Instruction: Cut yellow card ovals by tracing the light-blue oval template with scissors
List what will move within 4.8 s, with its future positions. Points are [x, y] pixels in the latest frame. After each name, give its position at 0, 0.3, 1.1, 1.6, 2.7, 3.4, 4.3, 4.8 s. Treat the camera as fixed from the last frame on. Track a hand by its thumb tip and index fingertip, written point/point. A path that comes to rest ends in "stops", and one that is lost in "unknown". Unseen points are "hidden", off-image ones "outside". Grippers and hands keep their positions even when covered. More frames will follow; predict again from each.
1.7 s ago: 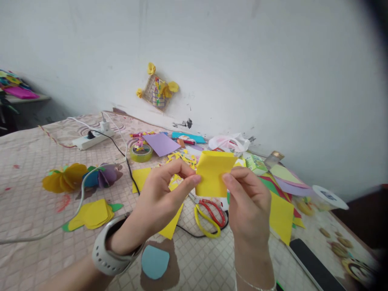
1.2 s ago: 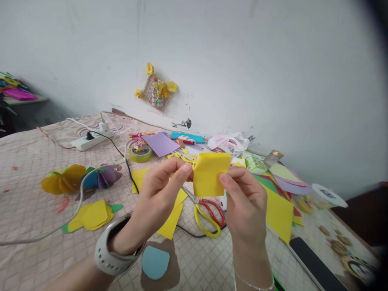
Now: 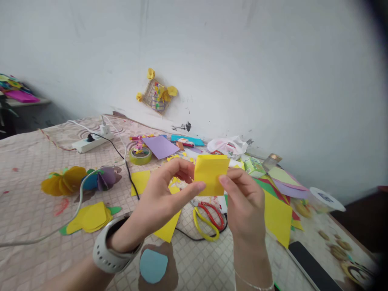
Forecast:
folded yellow card: [210, 175] [204, 179] [199, 183] [204, 179] [208, 203] [219, 194] [211, 204] [206, 207]
left hand: [204, 181]/[197, 179] [197, 174]/[187, 180] [187, 167]/[183, 175] [193, 168]/[188, 181] [200, 191]/[199, 201] [195, 189]/[196, 200] [201, 189]/[200, 198] [197, 192]/[198, 203]
right hand: [222, 175]/[223, 183] [215, 176]/[217, 186] [210, 179]/[211, 188] [215, 178]/[216, 187] [203, 186]/[205, 189] [228, 176]/[227, 181] [216, 185]/[217, 192] [208, 188]/[210, 194]

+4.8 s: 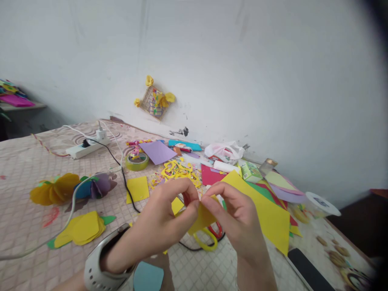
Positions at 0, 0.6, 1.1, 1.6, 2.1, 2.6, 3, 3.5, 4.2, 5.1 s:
folded yellow card: [202, 217] [197, 192] [171, 173] [176, 176] [193, 195] [191, 200] [191, 201] [192, 201] [193, 206] [194, 207]
light-blue oval template: [149, 278] [149, 278] [146, 281] [161, 258] [196, 199] [195, 200] [196, 201] [198, 201] [198, 208] [200, 209]
left hand: [194, 201]/[195, 212] [197, 190]/[193, 193] [173, 168]/[168, 170] [182, 172]/[180, 175] [196, 191]/[186, 208] [197, 190]/[187, 205] [197, 192]/[189, 208] [197, 192]/[189, 209] [200, 197]/[190, 215] [199, 199]/[184, 214]
right hand: [205, 196]/[207, 203] [211, 185]/[213, 191] outside/[155, 268] [155, 259]/[173, 254] [195, 196]/[208, 202] [199, 193]/[209, 206] [201, 194]/[209, 206] [200, 195]/[209, 204] [203, 195]/[211, 205] [205, 193]/[214, 207]

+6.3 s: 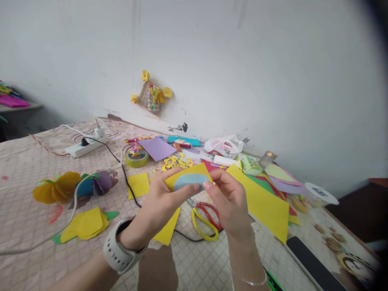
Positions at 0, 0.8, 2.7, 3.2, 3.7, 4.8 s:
folded yellow card: [189, 177] [170, 161] [158, 159] stops
light-blue oval template: [191, 182] [172, 167] [160, 166] stops
scissors with red and yellow handles: [205, 218] [200, 213] [180, 197] [179, 198] hidden [181, 197]
left hand: [204, 184]/[203, 179] [184, 169]/[183, 166] [170, 163]/[169, 168] stops
right hand: [204, 182]/[204, 185] [201, 218]/[206, 215] [170, 235]/[161, 192] [167, 236]/[161, 190] unknown

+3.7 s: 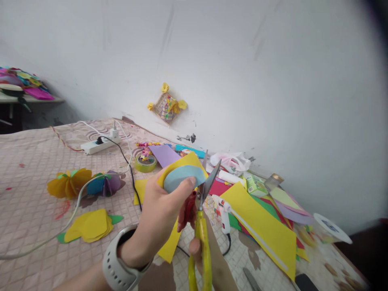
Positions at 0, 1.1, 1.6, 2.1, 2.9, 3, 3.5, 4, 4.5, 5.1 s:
folded yellow card: [183, 171] [182, 170] [179, 168] [177, 166] [174, 165] stops
light-blue oval template: [184, 178] [183, 177] [180, 176] [178, 173] [175, 172] stops
scissors with red and yellow handles: hidden [199, 211] [199, 211] [201, 210] [202, 210] [203, 210] [204, 211] [204, 211] [206, 211] [208, 211]
left hand: [194, 176]/[193, 180] [193, 176]/[192, 180] [191, 174]/[186, 184] [189, 171]/[188, 177] [189, 173]/[189, 176] [190, 173]/[189, 175] [189, 173]/[186, 177] [189, 172]/[185, 177] stops

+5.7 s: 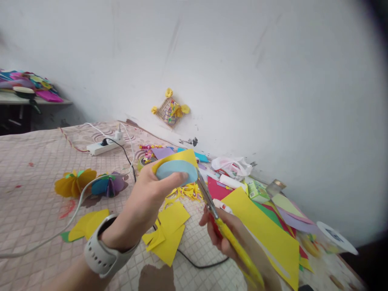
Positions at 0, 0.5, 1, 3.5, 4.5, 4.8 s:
folded yellow card: [176, 165] [215, 206] [216, 199] [181, 167] stops
light-blue oval template: [176, 171] [211, 212] [213, 205] [180, 172] stops
scissors with red and yellow handles: [216, 218] [263, 213] [263, 211] hidden [192, 216] [189, 220]
left hand: [190, 173]/[189, 174] [218, 222]/[219, 224] [226, 214]/[224, 215] [192, 171]/[192, 174] stops
right hand: [224, 237]/[206, 229] [224, 214]/[232, 208] [225, 208]/[229, 208] unknown

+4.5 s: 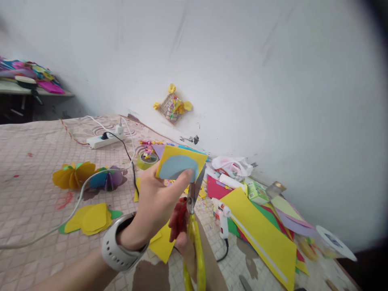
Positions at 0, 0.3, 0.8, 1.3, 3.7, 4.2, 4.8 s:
folded yellow card: [181, 163] [182, 164] [153, 144] [163, 151] [186, 170] [186, 170] [184, 167]
light-blue oval template: [179, 168] [180, 169] [152, 148] [162, 155] [185, 175] [184, 174] [183, 173]
scissors with red and yellow handles: [190, 214] [186, 218] [179, 223] [183, 221] [203, 217] stops
left hand: [191, 170]/[190, 173] [193, 171]/[192, 172] [167, 148]/[165, 151] [172, 156]/[168, 165] [200, 176]/[197, 181] [197, 175]/[197, 180] [197, 174]/[197, 178]

